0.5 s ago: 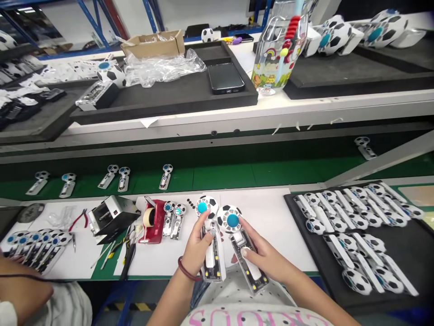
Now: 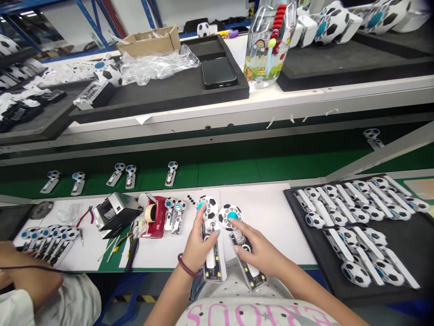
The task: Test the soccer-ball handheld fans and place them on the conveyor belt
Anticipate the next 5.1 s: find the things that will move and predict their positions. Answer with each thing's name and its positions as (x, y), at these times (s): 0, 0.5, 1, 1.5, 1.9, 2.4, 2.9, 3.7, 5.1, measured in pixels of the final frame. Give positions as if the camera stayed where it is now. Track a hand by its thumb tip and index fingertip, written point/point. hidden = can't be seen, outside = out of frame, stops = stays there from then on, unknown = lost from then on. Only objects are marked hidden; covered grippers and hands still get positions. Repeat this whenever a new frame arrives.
soccer-ball handheld fan: (210, 237) (223, 235) (237, 241) (243, 245) (243, 246) (243, 245) (243, 246) (246, 244) (247, 246)
soccer-ball handheld fan: (242, 246) (255, 239) (267, 238) stops
left hand: (216, 229)/(205, 205) (223, 234)/(208, 211) (236, 250)/(218, 214) (240, 253)/(220, 215) (240, 255)/(219, 216) (239, 255)/(221, 215) (240, 259)/(223, 215) (242, 260)/(226, 214) (245, 266)/(229, 219)
right hand: (236, 247)/(227, 220) (255, 244)/(264, 213) (268, 250)/(259, 238) (268, 256)/(262, 234) (270, 258)/(264, 235) (267, 257)/(261, 228) (268, 257)/(263, 228) (269, 257)/(263, 231) (271, 255)/(262, 227)

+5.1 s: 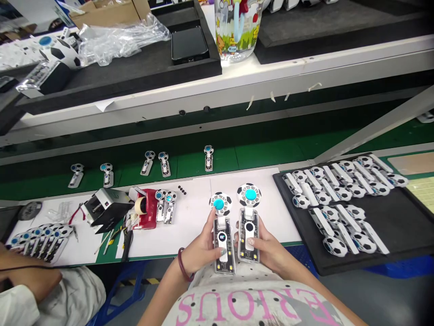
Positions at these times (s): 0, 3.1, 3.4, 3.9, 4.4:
soccer-ball handheld fan: (222, 233) hidden (206, 153) stops
soccer-ball handheld fan: (249, 223) hidden (278, 150) stops
soccer-ball handheld fan: (164, 164) hidden (194, 164) (206, 221) (207, 230)
soccer-ball handheld fan: (208, 158) hidden (240, 162) (241, 199) (242, 223)

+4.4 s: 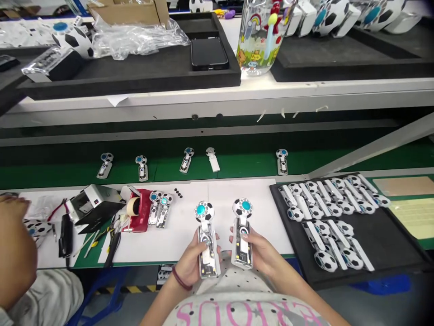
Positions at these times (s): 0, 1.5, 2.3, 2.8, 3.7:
soccer-ball handheld fan: (243, 233) (256, 238) (252, 240) (257, 237) (265, 224)
left hand: (210, 243)/(210, 234) (217, 249)/(210, 222) (217, 248)/(210, 218) (216, 252)/(204, 220) (216, 251)/(207, 220)
right hand: (241, 238)/(236, 227) (249, 250)/(246, 215) (248, 256)/(242, 216) (258, 254)/(244, 214) (265, 248)/(252, 202)

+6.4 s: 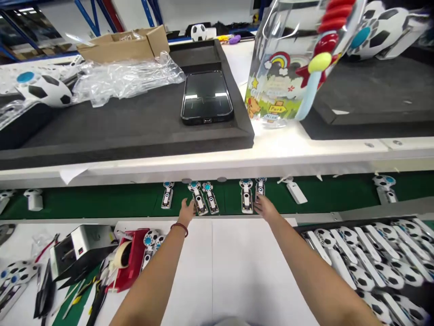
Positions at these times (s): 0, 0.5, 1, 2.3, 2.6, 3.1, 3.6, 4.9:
soccer-ball handheld fan: (211, 197) (220, 203) (231, 209) outside outside outside outside outside
soccer-ball handheld fan: (260, 190) (268, 197) (275, 204) outside outside outside hidden outside

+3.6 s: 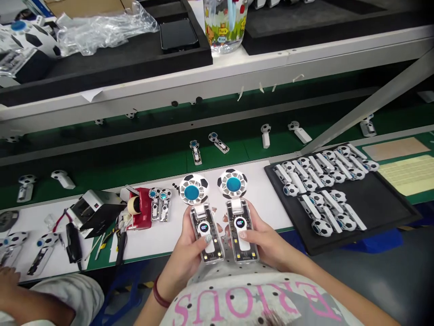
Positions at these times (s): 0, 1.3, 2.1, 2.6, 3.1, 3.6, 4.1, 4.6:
soccer-ball handheld fan: (203, 218) (203, 212) hidden hidden hidden (189, 172) (175, 148) (175, 148)
soccer-ball handheld fan: (239, 216) (235, 211) (327, 161) (276, 174) (253, 179) (217, 165) (217, 136) (217, 136)
soccer-ball handheld fan: (196, 152) (196, 152) (196, 152) (196, 152) (196, 152) (196, 152) (226, 132) (228, 127)
right hand: (239, 233)/(235, 201) (238, 231)/(233, 198) (309, 143)/(279, 164) unknown

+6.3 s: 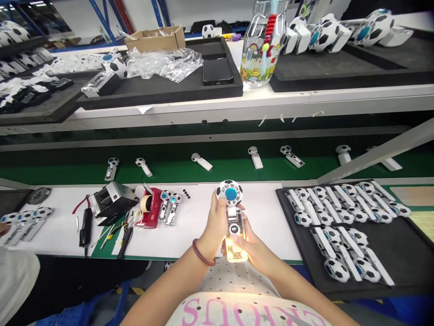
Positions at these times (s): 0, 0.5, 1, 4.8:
soccer-ball handheld fan: (233, 222) (236, 222) (238, 218) (206, 159)
soccer-ball handheld fan: (144, 167) (144, 167) (144, 167) (193, 164)
left hand: (223, 192)/(229, 194) (227, 193)/(231, 196) (230, 193)/(236, 195) (195, 174)/(197, 174)

